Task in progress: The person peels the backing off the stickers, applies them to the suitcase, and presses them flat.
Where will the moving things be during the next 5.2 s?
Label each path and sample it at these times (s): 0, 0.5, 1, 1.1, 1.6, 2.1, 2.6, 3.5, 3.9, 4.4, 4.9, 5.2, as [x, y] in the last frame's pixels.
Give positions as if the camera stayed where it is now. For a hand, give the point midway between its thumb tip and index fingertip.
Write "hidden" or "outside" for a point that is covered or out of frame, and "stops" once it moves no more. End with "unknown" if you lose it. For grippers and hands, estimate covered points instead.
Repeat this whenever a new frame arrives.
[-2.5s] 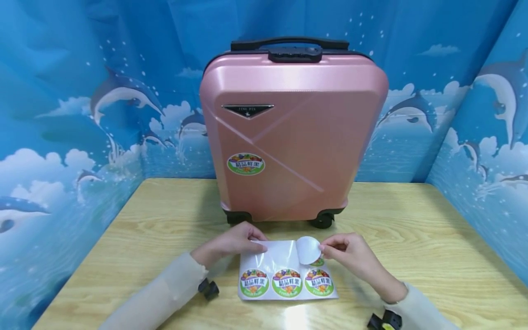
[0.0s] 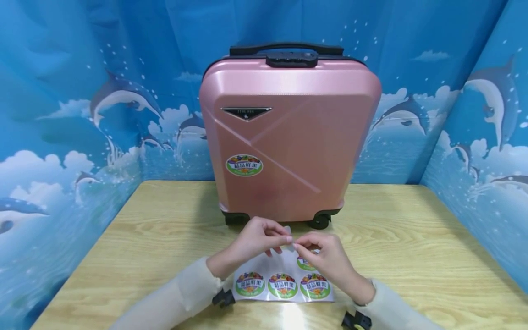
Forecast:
oval fruit sticker: [289, 236] [292, 235] [291, 237] [288, 235] [283, 232] [280, 232] [277, 229] [268, 214] [263, 208] [257, 201] [250, 196] [248, 192]
left hand: [292, 240] [290, 242] [284, 236] [281, 234] [273, 227] [268, 227] [263, 225] [254, 213] [249, 207] [243, 200] [236, 194] [233, 189]
right hand: [292, 248] [289, 249] [294, 249] [296, 247] [295, 233] [295, 235] [291, 232] [282, 218] [276, 213] [270, 206] [265, 199] [264, 196]

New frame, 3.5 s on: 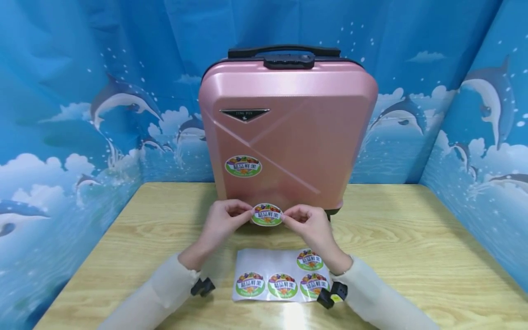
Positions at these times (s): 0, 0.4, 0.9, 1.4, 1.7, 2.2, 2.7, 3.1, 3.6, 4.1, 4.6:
oval fruit sticker: [267, 214] [262, 208] [256, 202] [249, 197] [247, 192] [245, 189] stops
left hand: [253, 213] [248, 208] [242, 201] [235, 194] [233, 190] stops
right hand: [281, 218] [275, 214] [269, 206] [264, 200] [263, 196] [260, 193] stops

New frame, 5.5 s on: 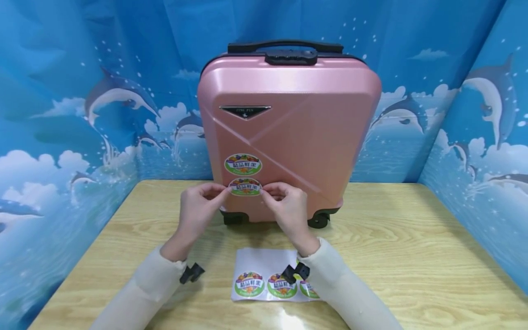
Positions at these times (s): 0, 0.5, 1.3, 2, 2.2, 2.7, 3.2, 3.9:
left hand: [230, 190] [229, 190] [229, 191] [228, 191] [229, 189] [242, 189] [251, 189] [255, 194]
right hand: [259, 190] [260, 191] [260, 191] [259, 191] [260, 191] [260, 191] [261, 192] [273, 206]

